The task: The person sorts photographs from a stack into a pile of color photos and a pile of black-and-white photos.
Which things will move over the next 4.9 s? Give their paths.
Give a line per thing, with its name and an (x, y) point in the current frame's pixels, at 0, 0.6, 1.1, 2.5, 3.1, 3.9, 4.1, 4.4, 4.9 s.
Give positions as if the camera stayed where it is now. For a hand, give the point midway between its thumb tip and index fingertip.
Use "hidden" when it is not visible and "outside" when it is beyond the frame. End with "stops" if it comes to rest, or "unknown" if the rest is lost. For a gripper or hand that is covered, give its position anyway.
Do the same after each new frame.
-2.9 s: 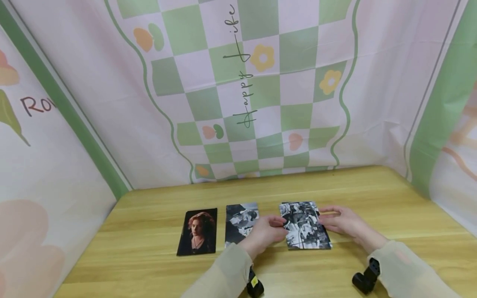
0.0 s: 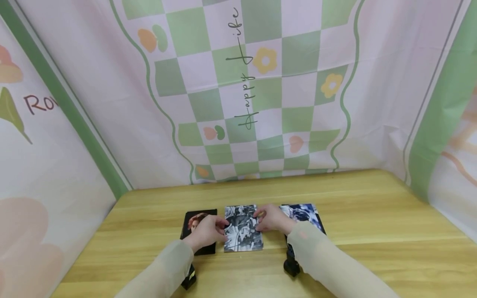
left hand: (240, 232) (240, 232) (239, 227) (279, 222) (289, 227) (298, 231) stops
right hand: (265, 225) (266, 224) (266, 219) (312, 209) (331, 216) stops

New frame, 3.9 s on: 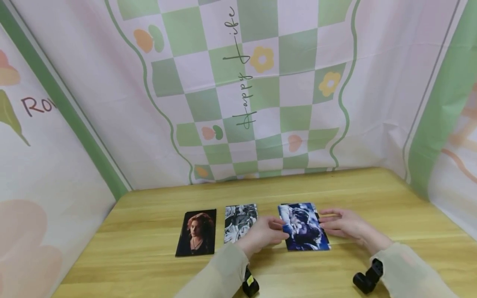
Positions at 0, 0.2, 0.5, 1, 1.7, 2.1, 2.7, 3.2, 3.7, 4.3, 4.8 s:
blue-toned color photo: (303, 226) (304, 226) (303, 226) (306, 225) (296, 225) (283, 227) (250, 227) (221, 225) (200, 225) (195, 231) (195, 231)
left hand: (297, 231) (298, 230) (298, 229) (299, 228) (286, 224) (273, 224) (243, 225) (215, 224) (195, 227) (190, 232) (190, 233)
right hand: (332, 220) (332, 221) (332, 219) (331, 219) (323, 220) (310, 222) (278, 221) (250, 219) (229, 219) (221, 227) (222, 226)

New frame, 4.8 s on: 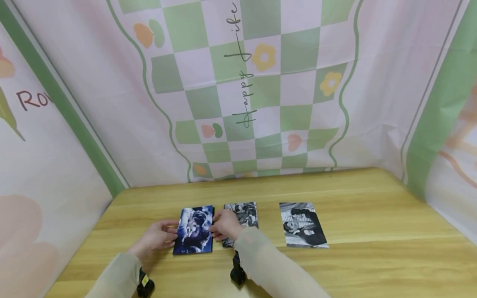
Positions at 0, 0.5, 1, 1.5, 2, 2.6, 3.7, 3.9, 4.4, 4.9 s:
left hand: (188, 231) (188, 231) (187, 228) (203, 219) (232, 210) (266, 209) (288, 219) stops
right hand: (220, 225) (220, 225) (224, 217) (239, 207) (264, 200) (301, 199) (332, 210) (331, 210) (331, 213) (332, 215)

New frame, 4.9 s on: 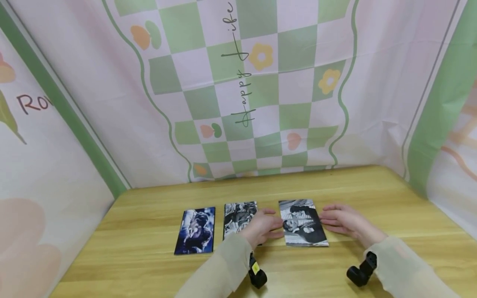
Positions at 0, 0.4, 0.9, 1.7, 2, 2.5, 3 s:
black-and-white photo of people by blinds: (303, 222) (304, 223) (295, 223) (265, 228) (257, 227) (246, 226) (241, 224)
left hand: (290, 217) (292, 219) (290, 222) (260, 228) (253, 228) (242, 226) (238, 225)
right hand: (332, 213) (329, 217) (320, 220) (290, 224) (283, 224) (271, 222) (266, 220)

